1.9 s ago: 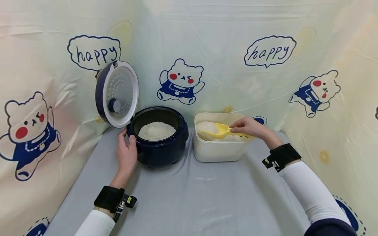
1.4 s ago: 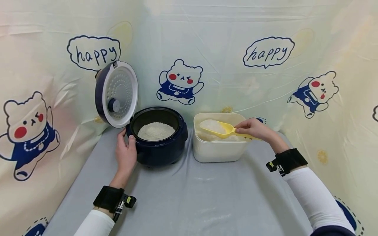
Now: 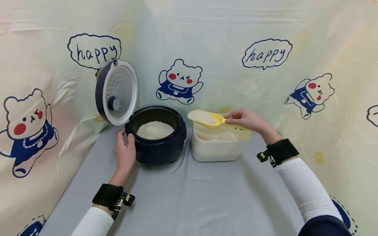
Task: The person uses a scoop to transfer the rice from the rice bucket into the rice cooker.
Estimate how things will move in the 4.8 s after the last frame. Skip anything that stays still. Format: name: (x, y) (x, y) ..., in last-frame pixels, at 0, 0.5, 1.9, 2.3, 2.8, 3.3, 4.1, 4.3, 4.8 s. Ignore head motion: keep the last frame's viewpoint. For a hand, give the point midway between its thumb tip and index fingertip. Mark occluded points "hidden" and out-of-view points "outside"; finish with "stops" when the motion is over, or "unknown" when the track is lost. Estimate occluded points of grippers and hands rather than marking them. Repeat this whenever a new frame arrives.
yellow plastic scoop: (215, 120) (191, 118) (180, 107) (178, 106) (177, 103) (180, 103) (192, 112) (198, 113) (219, 120)
right hand: (220, 121) (195, 117) (182, 108) (180, 108) (179, 105) (184, 106) (196, 116) (202, 117) (225, 124)

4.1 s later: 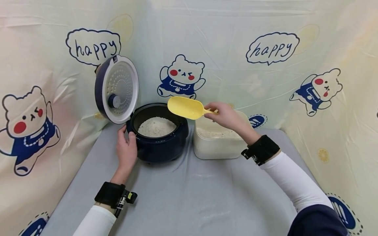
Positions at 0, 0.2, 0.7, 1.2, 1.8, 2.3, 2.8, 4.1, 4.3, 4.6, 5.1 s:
yellow plastic scoop: (194, 109) (200, 111) (222, 118) (232, 125) (239, 129) (245, 132) (242, 135) (227, 137) (225, 137) (226, 138) (222, 139)
right hand: (198, 114) (204, 115) (227, 122) (237, 125) (241, 125) (242, 124) (237, 133) (227, 138) (225, 137) (225, 136) (220, 139)

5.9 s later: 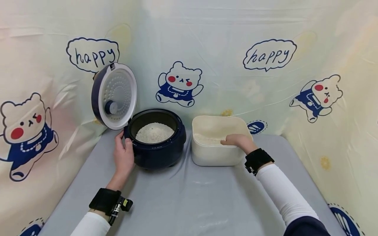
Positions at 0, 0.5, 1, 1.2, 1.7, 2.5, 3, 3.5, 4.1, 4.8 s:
yellow plastic scoop: hidden hidden (221, 143) (225, 141) (221, 137) (228, 129) (221, 121) (189, 112) (174, 113) (171, 113)
right hand: (221, 144) (221, 144) (222, 143) (224, 140) (229, 134) (238, 132) (230, 124) (198, 114) (183, 117) (180, 117)

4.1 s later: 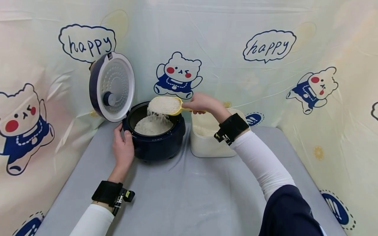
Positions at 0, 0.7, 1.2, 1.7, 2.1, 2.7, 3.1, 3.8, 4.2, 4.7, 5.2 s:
yellow plastic scoop: (174, 106) (171, 106) (171, 103) (169, 99) (165, 99) (166, 98) (169, 101) (205, 113) (227, 120) (233, 128) (231, 131)
right hand: (183, 110) (180, 109) (181, 108) (179, 105) (176, 105) (176, 104) (179, 107) (211, 118) (233, 123) (237, 127) (232, 131)

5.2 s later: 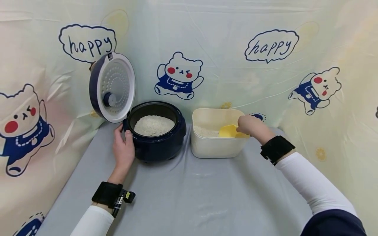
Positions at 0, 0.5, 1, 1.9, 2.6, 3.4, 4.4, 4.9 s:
yellow plastic scoop: (232, 132) (224, 132) (219, 132) (216, 133) (218, 129) (224, 124) (214, 112) (187, 107)
right hand: (234, 132) (225, 132) (221, 133) (218, 134) (223, 130) (231, 127) (221, 116) (192, 109)

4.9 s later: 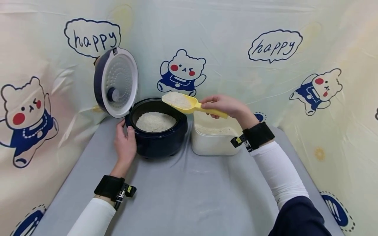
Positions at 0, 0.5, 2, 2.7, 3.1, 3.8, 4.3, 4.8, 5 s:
yellow plastic scoop: (190, 105) (181, 105) (174, 105) (170, 100) (169, 102) (172, 109) (179, 107) (196, 134) (205, 146)
right hand: (194, 107) (184, 107) (179, 108) (178, 105) (180, 106) (184, 112) (191, 116) (206, 147) (212, 157)

